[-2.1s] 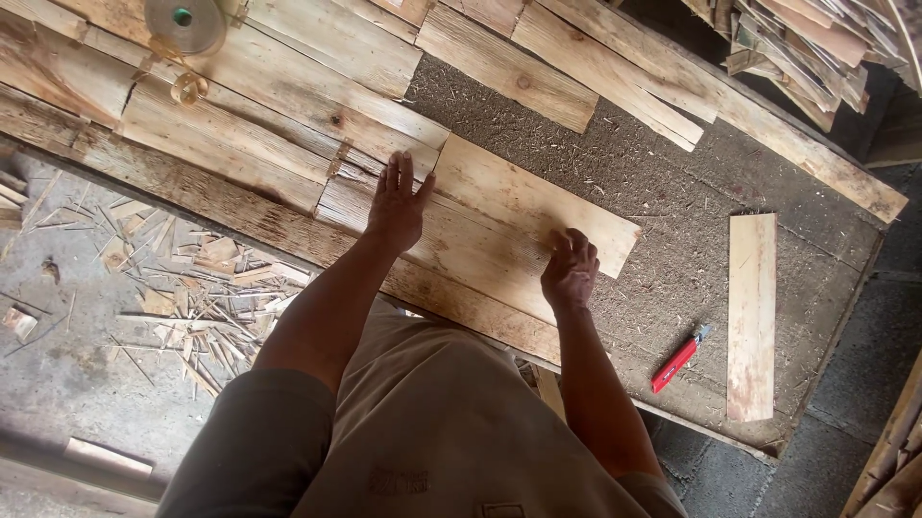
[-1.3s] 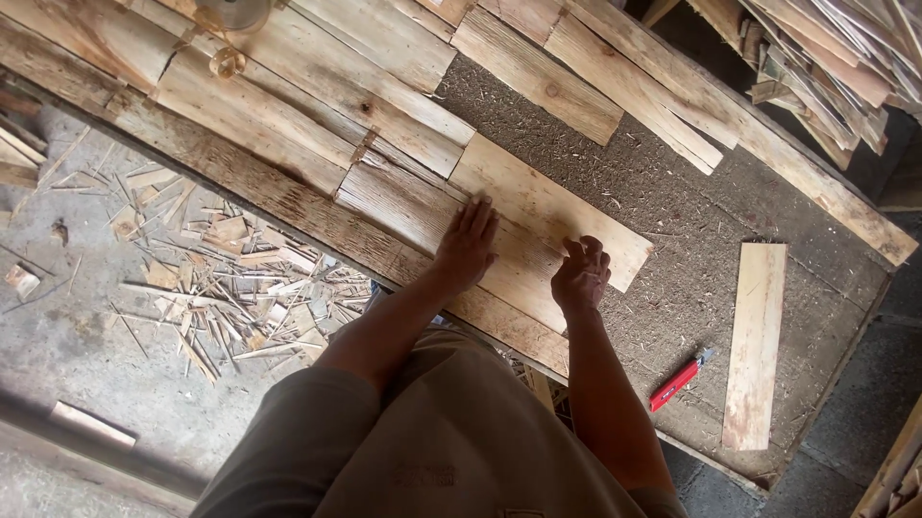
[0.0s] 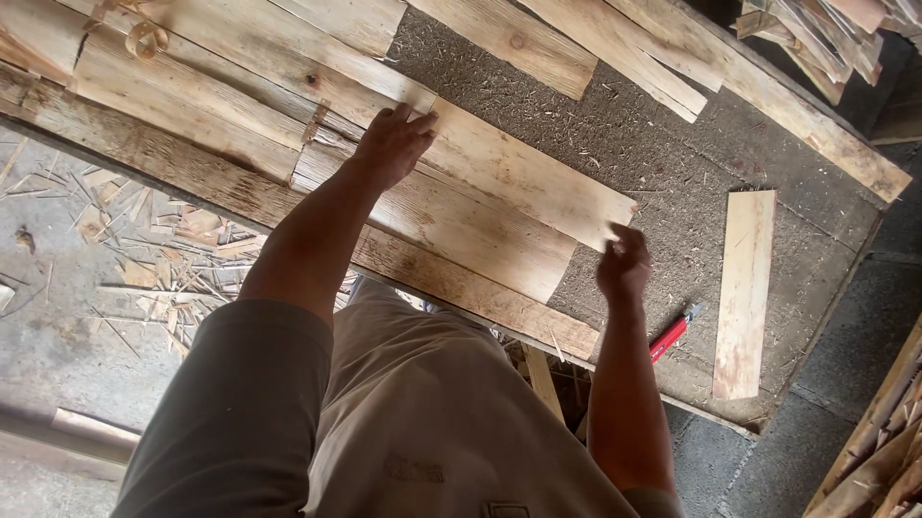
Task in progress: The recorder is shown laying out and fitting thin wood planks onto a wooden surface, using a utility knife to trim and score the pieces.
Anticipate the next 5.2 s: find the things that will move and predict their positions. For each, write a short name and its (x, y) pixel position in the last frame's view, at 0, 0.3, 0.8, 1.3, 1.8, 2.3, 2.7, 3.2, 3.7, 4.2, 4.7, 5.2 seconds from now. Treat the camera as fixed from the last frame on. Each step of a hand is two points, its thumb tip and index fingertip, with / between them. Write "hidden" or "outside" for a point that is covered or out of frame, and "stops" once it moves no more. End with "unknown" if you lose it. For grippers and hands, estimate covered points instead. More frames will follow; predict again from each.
red utility knife: (671, 335) (678, 329) (680, 335) (546, 235) (433, 176) (430, 171) (424, 167) (437, 173) (457, 185) (476, 196) (509, 217) (582, 241)
left hand: (415, 147)/(427, 134) (423, 147)/(431, 141) (414, 150)/(431, 144) (406, 156)/(422, 147) (408, 155)/(409, 152) (399, 157)/(416, 146) (398, 153)/(413, 146) (400, 143)/(401, 143) (399, 144)/(403, 143) (399, 145)/(403, 144) (399, 144)/(405, 146) (404, 143)/(418, 139)
right hand: (609, 243)/(608, 226) (645, 325)/(696, 338) (660, 342)/(680, 347) (554, 245)/(536, 230) (464, 191)/(447, 167) (463, 183)/(446, 165) (466, 186)/(443, 162) (480, 191)/(453, 169) (496, 210)/(471, 180) (515, 220)/(489, 193) (545, 235)/(520, 214) (564, 256)/(578, 234)

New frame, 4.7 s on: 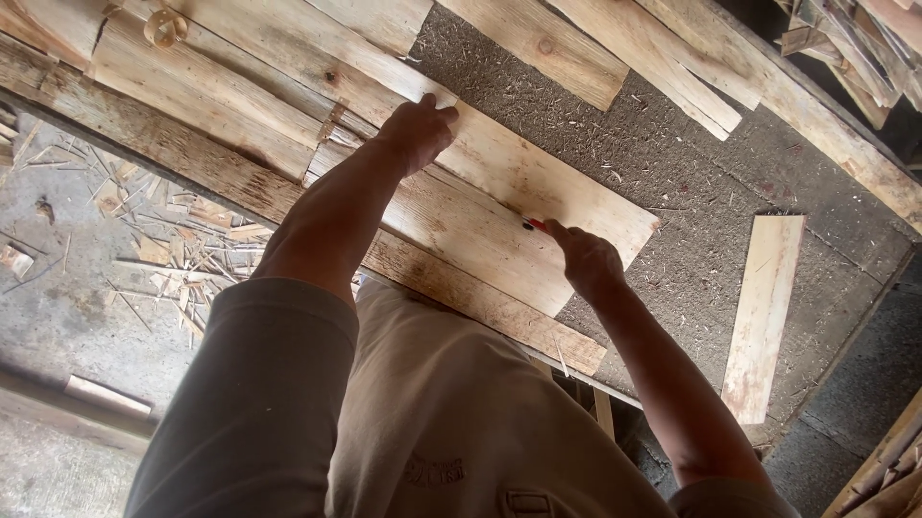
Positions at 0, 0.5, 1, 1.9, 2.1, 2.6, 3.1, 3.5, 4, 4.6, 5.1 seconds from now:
red utility knife: (540, 226) (614, 254) (637, 262) (615, 258) (618, 260) (558, 244) (537, 231) (540, 237) (674, 314) (677, 334) (677, 334)
wide pale wood plank: (550, 183) (550, 183) (555, 190) (546, 189) (546, 190) (559, 210) (559, 210) (559, 210) (559, 210) (559, 210) (564, 196)
left hand: (429, 145)/(434, 147) (433, 143)/(448, 140) (461, 198)/(453, 180) (474, 250)/(473, 246) (464, 251)/(464, 249) (467, 244)/(459, 240) (462, 247)/(454, 241) (458, 238)/(485, 208) (348, 306)/(338, 310) (435, 203)/(428, 176) (445, 191)/(447, 155)
right hand: (573, 244)/(548, 221) (591, 266)/(607, 244) (597, 262)/(642, 247) (592, 255)/(631, 248) (592, 259)/(635, 250) (561, 246)/(561, 242) (544, 233)/(539, 223) (561, 244)/(544, 229) (668, 313)/(669, 317) (630, 271)/(654, 262) (628, 266)/(640, 259)

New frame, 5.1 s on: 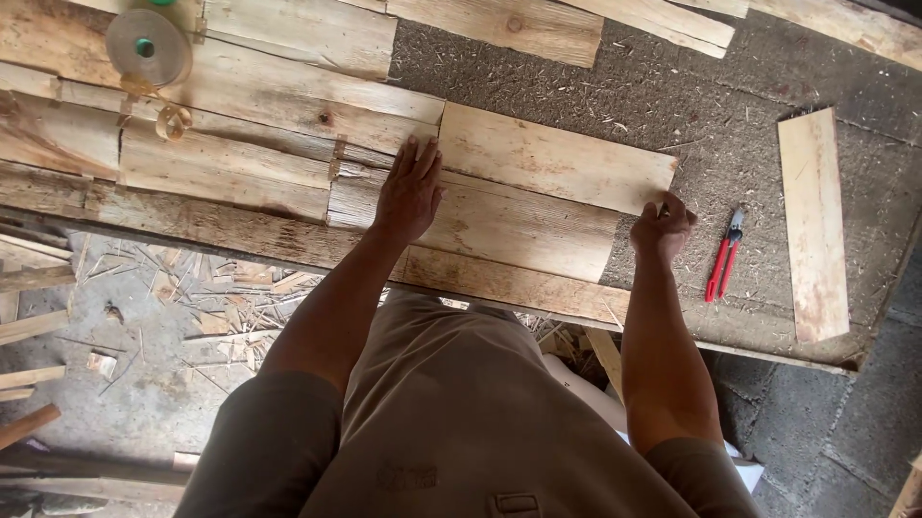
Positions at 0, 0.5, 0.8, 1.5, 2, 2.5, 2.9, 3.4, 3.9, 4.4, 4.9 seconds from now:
wide pale wood plank: (558, 160) (554, 162) (550, 163) (538, 184) stops
pale wood plank with reddish stained end: (814, 226) (814, 226) (814, 226) (814, 226) (805, 229) (818, 233) (706, 144) (519, 113) (504, 112) stops
left hand: (445, 189)/(437, 154) (441, 189)/(432, 155) (439, 190)/(430, 156) (447, 188)/(452, 151) (434, 188)/(444, 157) (424, 184)/(447, 158) (445, 196)/(449, 170) (439, 190)/(448, 175) (454, 184)/(441, 164) (465, 188)/(425, 141) (467, 188)/(431, 150)
right hand: (651, 210)/(662, 200) (637, 210)/(655, 199) (630, 213)/(652, 200) (681, 212)/(704, 199) (761, 261)/(839, 223) (775, 267)/(853, 219) (698, 199)/(744, 117) (532, 148)/(522, 70) (524, 151)/(508, 79) (526, 155)/(511, 81) (529, 156)/(514, 84)

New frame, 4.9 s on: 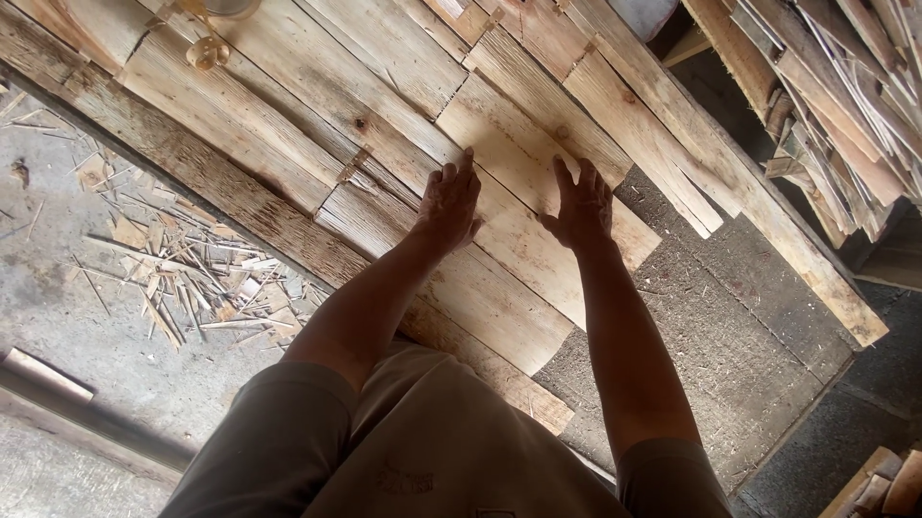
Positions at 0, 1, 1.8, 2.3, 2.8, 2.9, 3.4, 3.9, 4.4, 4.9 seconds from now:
red utility knife: (648, 396) (648, 396) (648, 396) (648, 396) (648, 396) (648, 396) (648, 396) (643, 407) (668, 318) (515, 103)
left hand: (479, 221)/(464, 173) (481, 225)/(482, 163) (485, 225)/(491, 162) (495, 175)/(490, 147) (539, 172)/(507, 110) (539, 172)/(507, 109) (535, 174)/(504, 111) stops
right hand: (542, 220)/(560, 156) (644, 266)/(650, 258) (547, 246)/(556, 210) (550, 247)/(556, 214) (557, 246)/(558, 212) (557, 245)/(559, 213) (648, 344)/(685, 349) (630, 406)/(651, 413) (649, 329)/(648, 336) (528, 126)/(524, 107)

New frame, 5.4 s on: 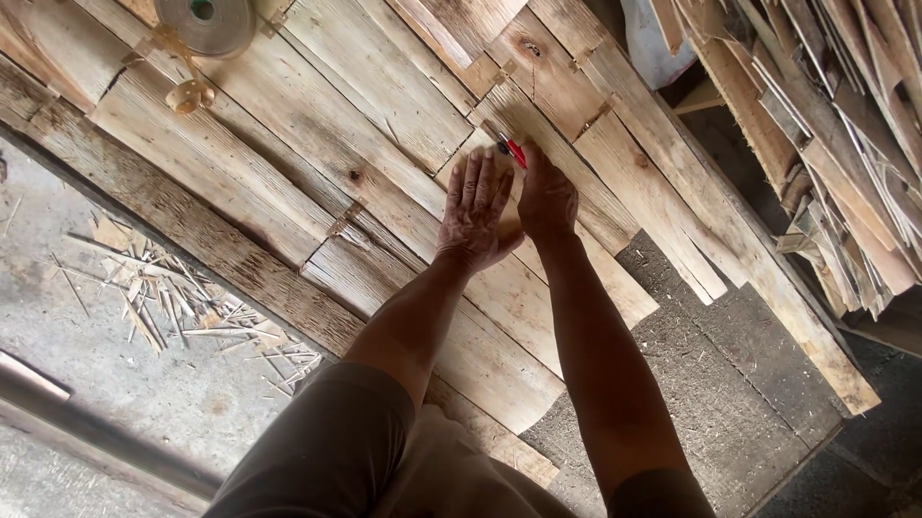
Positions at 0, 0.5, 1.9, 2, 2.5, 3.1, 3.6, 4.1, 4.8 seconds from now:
red utility knife: (517, 154) (529, 155) (505, 152) (504, 151) (503, 155) (586, 191) (669, 318) (699, 378) (578, 491)
pale wood plank with reddish stained end: (546, 230) (546, 230) (546, 230) (546, 230) (546, 230) (566, 232) (556, 224) (574, 218) (645, 371)
left hand: (526, 227)/(506, 163) (526, 234)/(509, 165) (523, 232)/(505, 166) (524, 230)/(503, 165) (524, 231)/(498, 168) (520, 211)/(463, 168) (504, 179)/(476, 140) (515, 155)/(495, 115) (572, 409)/(594, 380)
right hand: (528, 170)/(529, 140) (532, 169)/(534, 145) (523, 171)/(513, 143) (523, 172)/(513, 143) (515, 175)/(513, 148) (576, 201)/(570, 162) (636, 295)/(647, 274) (647, 338)/(650, 343) (553, 445)/(556, 444)

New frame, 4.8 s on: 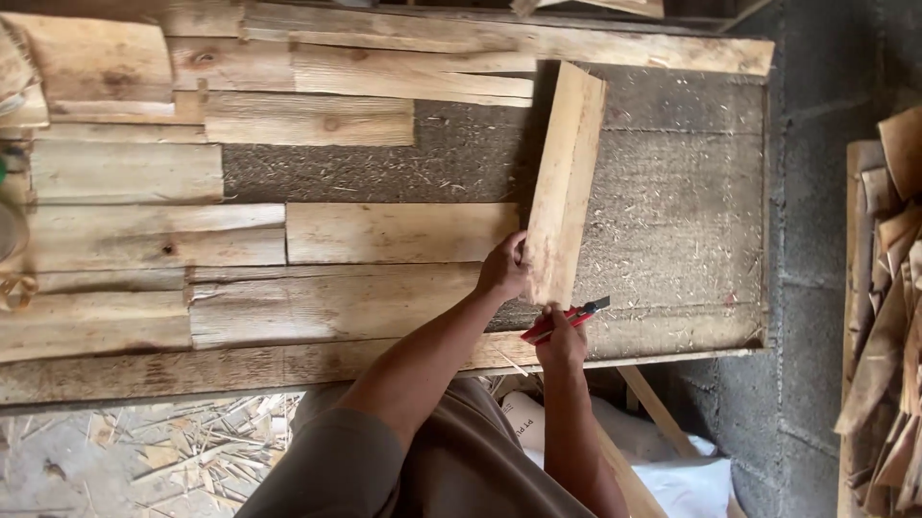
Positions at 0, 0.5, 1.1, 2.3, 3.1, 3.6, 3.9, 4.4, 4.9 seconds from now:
red utility knife: (563, 321) (622, 248) (582, 109) (583, 100) (580, 111) (580, 124) (577, 134) (576, 149) (568, 169)
pale wood plank with reddish stained end: (563, 184) (566, 186) (569, 165) stops
left hand: (528, 268)/(524, 231) (526, 274)/(532, 250) (524, 265)/(553, 244) (520, 264)/(543, 242) stops
right hand: (557, 308)/(558, 305) (610, 254)/(620, 235) (583, 118)/(590, 92) (588, 129)/(587, 94) (582, 149)/(587, 108) (581, 166)/(585, 121) (580, 175)/(579, 133) (581, 187)/(581, 148) (570, 199)/(570, 168)

